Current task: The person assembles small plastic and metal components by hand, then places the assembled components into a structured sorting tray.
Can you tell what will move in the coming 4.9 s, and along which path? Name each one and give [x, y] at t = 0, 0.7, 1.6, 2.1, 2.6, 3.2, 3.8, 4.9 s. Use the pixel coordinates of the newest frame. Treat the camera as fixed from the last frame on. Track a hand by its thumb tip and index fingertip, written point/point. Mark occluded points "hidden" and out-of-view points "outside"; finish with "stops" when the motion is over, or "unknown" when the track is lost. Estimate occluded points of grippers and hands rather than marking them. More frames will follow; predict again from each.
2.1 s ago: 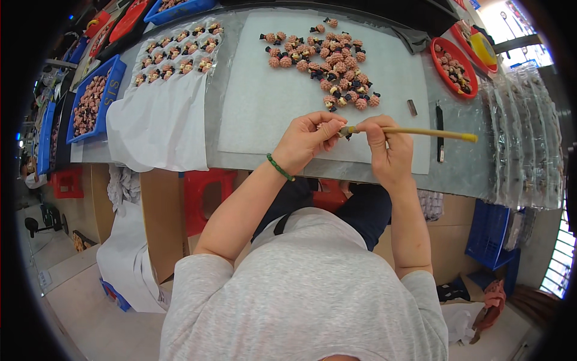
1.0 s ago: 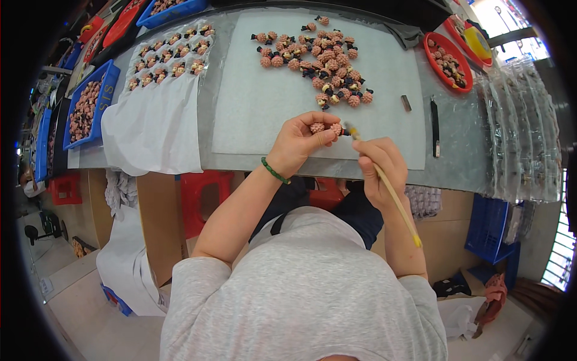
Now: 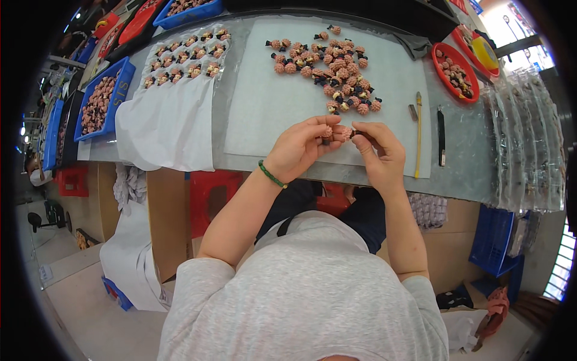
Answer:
small pink and black figurine: [345, 134] [284, 111] [182, 95] [145, 93] stops
small pink and black figurine: [326, 134] [276, 117] [178, 99] [143, 96] stops
small pink and black figurine: [343, 106] [343, 106] [343, 106] [346, 107] [335, 130] [303, 118] hidden [329, 143]
small pink and black figurine: [333, 106] [333, 106] [333, 106] [333, 106] [333, 106] [323, 112] [331, 129] [333, 130]
left hand: [330, 126]/[338, 118] [281, 118]/[276, 94] [156, 88]/[140, 88] [205, 76]/[205, 62] [326, 126]/[334, 118] [290, 107]/[307, 103] [329, 129]/[333, 117] [337, 147]/[340, 124]
right hand: [354, 140]/[355, 125] [347, 133]/[341, 128] [332, 143]/[331, 136] [353, 112]/[350, 102] [335, 142]/[344, 123] [333, 118]/[332, 104] [333, 143]/[337, 129] [347, 133]/[345, 127]

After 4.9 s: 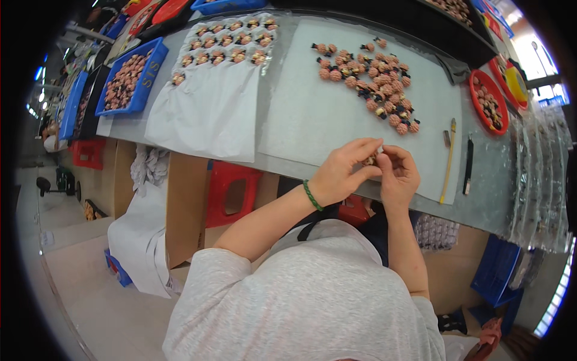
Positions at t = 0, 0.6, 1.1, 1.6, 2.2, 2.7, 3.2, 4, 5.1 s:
small pink and black figurine: [370, 161] hidden hidden [196, 78] stops
small pink and black figurine: [380, 151] hidden hidden [194, 80] stops
small pink and black figurine: [381, 113] [381, 113] [381, 113] [372, 136] [369, 140] [351, 138] hidden hidden [349, 141]
small pink and black figurine: [371, 105] [371, 105] [371, 105] [371, 105] [371, 105] [375, 104] [370, 137] [372, 143] [380, 147]
left hand: [376, 165]/[382, 142] [201, 73]/[192, 65] [209, 68]/[189, 60] [362, 126]/[368, 125] [366, 137]/[376, 129] [352, 121]/[364, 119] [363, 127]/[375, 129] [367, 132]/[376, 137] [369, 144]/[376, 135]
right hand: [386, 153]/[385, 146] [396, 153]/[383, 148] [379, 132]/[383, 121] [376, 146]/[384, 134] [371, 154]/[386, 138] [380, 99]/[386, 96] [376, 149]/[382, 141] [396, 154]/[394, 141] [381, 156]/[391, 141]

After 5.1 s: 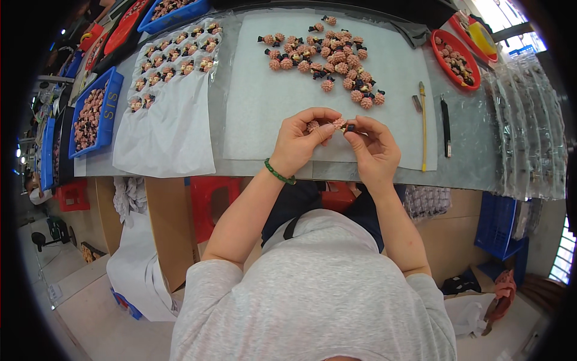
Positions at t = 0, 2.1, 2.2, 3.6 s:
small pink and black figurine: [313, 127] hidden hidden [164, 95]
small pink and black figurine: [343, 126] hidden hidden [162, 99]
small pink and black figurine: [327, 85] [327, 85] [327, 85] [344, 132]
left hand: [333, 126]/[339, 115] [181, 81]/[161, 71] [182, 76]/[165, 63] [339, 124]/[342, 117]
right hand: [348, 136]/[356, 118] [339, 110]/[337, 97] [340, 103]/[337, 89] [350, 133]/[348, 121]

